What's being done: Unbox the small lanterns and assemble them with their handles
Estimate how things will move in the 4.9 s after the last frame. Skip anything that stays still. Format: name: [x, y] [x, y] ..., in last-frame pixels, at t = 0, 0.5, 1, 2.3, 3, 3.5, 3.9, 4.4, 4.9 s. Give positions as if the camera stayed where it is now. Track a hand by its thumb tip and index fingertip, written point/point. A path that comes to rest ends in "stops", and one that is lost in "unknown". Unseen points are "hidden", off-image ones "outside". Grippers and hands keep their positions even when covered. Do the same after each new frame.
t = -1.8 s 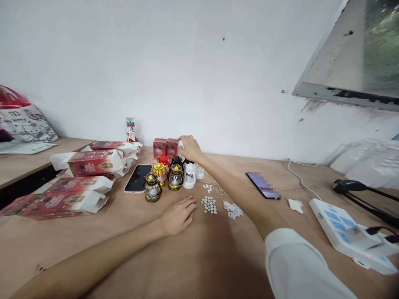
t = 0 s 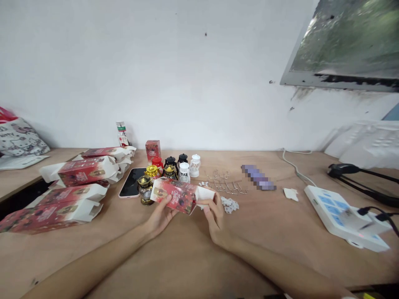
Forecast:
red cardboard lantern box: [180, 196] [179, 188] hidden [160, 144] [164, 148] [157, 147] [107, 138] [61, 185] [54, 189]
left hand: [172, 194]/[177, 193] [174, 191]/[174, 179] unknown
right hand: [205, 206]/[197, 208] [200, 193]/[200, 197] [190, 173]/[192, 178] [192, 151]/[189, 153] [194, 160]/[184, 159] [209, 146]/[199, 152] [218, 142]/[211, 148] [190, 190]/[183, 179] [182, 205]/[174, 194]

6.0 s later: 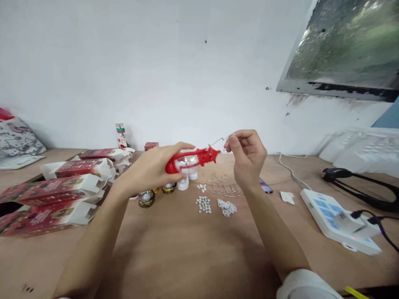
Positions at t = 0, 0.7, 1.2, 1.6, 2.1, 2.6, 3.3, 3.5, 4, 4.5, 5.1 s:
small red lantern: [190, 160] [177, 141] [160, 134] [158, 132] [175, 136] [181, 151] [174, 151] [164, 146] [167, 148] [177, 151] [180, 149]
thin wire lantern handle: [219, 145] [215, 160] [227, 177] [231, 184] hidden hidden hidden hidden hidden hidden hidden
small white battery cover: hidden hidden hidden hidden hidden [187, 155] [187, 155] [177, 148] [178, 150] [187, 153] [190, 157]
left hand: [188, 174]/[194, 151] [183, 153]/[171, 133] [167, 146]/[154, 129] [166, 144]/[152, 128] [183, 148]/[173, 134] [184, 141]/[184, 145] [184, 147]/[181, 147] [173, 140]/[169, 141] [175, 140]/[172, 141] [182, 144]/[182, 145] [188, 148]/[187, 148]
right hand: [229, 139]/[228, 142] [216, 144]/[216, 149] unknown

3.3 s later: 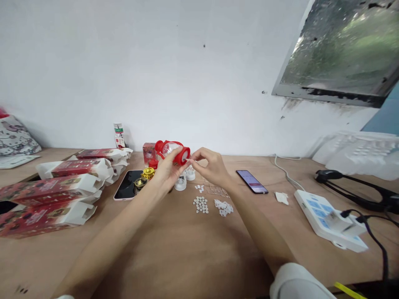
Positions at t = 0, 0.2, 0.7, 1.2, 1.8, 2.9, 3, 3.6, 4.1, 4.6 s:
small red lantern: [172, 152] [163, 146] [166, 149] [176, 151] [178, 150] [176, 153] [176, 153] [177, 155] [199, 173] [204, 187]
small white battery cover: [185, 156] [175, 149] [176, 151] [185, 154] [188, 157] [186, 159] [187, 158] [212, 203] hidden hidden
left hand: [182, 148]/[179, 148] [171, 141]/[168, 142] [174, 141]/[170, 142] [180, 145]/[180, 146] [186, 149]/[186, 149] [180, 149]/[186, 149] [178, 148]/[185, 148] [174, 146]/[180, 147] [198, 165]/[205, 170] [196, 183]/[201, 192]
right hand: [192, 161]/[192, 164] [198, 175]/[199, 176] [201, 172]/[199, 175] [195, 154]/[192, 157] [191, 156]/[191, 158] [190, 157]/[190, 160] [191, 156]/[191, 159] [214, 198]/[214, 202] [206, 164]/[201, 170] [209, 177]/[203, 183]

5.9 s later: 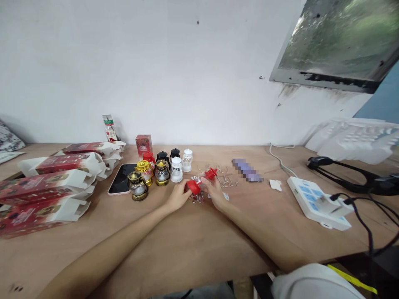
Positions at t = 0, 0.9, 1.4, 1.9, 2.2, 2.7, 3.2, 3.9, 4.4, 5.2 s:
red cardboard lantern box: [144, 145] [144, 145] [144, 145] [144, 145] [144, 145] [144, 145] [143, 148] [173, 107] [161, 127] [162, 128]
small red lantern: [201, 182] [205, 179] [208, 174] [167, 183] [158, 187] stops
left hand: [192, 190]/[195, 186] [194, 185]/[194, 185] [189, 194]/[192, 190] [185, 220]/[194, 216] [184, 220]/[191, 214] [185, 218]/[189, 211] [185, 219]/[188, 213] [175, 144]/[155, 97] [161, 142]/[151, 115] [157, 138]/[154, 118]
right hand: [201, 178]/[202, 175] [212, 171]/[207, 174] [216, 166]/[211, 170] [162, 190]/[165, 173] [153, 198]/[155, 175] [160, 139]/[156, 137] [139, 148]/[143, 138] [184, 110]/[199, 78] [197, 116]/[182, 102] [177, 128]/[172, 127]

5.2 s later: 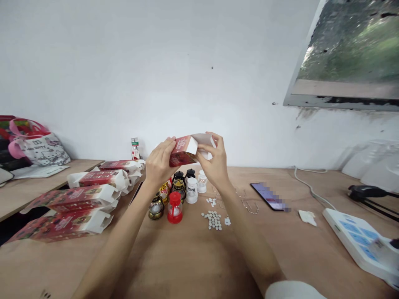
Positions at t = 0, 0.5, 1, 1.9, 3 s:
red cardboard lantern box: [184, 150] [176, 144] [139, 141] [151, 145] [168, 150]
small gold lantern: [190, 155] [198, 141] [201, 186] [192, 204] [192, 204]
left hand: [178, 159]/[178, 142] [170, 153]/[168, 137] [141, 136]/[145, 138] [145, 138]/[155, 138] [169, 144]/[173, 149]
right hand: [196, 150]/[192, 149] [214, 140]/[211, 141] [201, 170]/[202, 173] [184, 170]/[183, 172] [190, 155]/[193, 149]

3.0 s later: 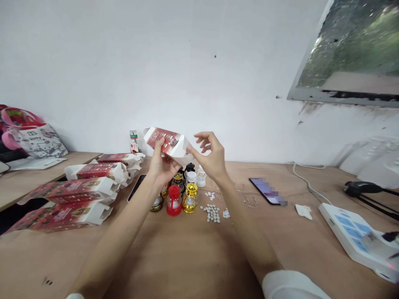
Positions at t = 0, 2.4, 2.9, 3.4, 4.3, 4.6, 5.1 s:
red cardboard lantern box: [167, 143] hidden [137, 152] stops
small gold lantern: [190, 198] [190, 198] [190, 198] [190, 198] [205, 159] [198, 146] [198, 146]
thin wire lantern handle: hidden hidden hidden hidden hidden [209, 147] [224, 139]
right hand: [190, 148]/[193, 142] [188, 173]/[185, 166] [192, 176]/[186, 171] [196, 193]/[186, 186] [218, 151]/[218, 143] [207, 155]/[214, 147] [232, 144]/[229, 143]

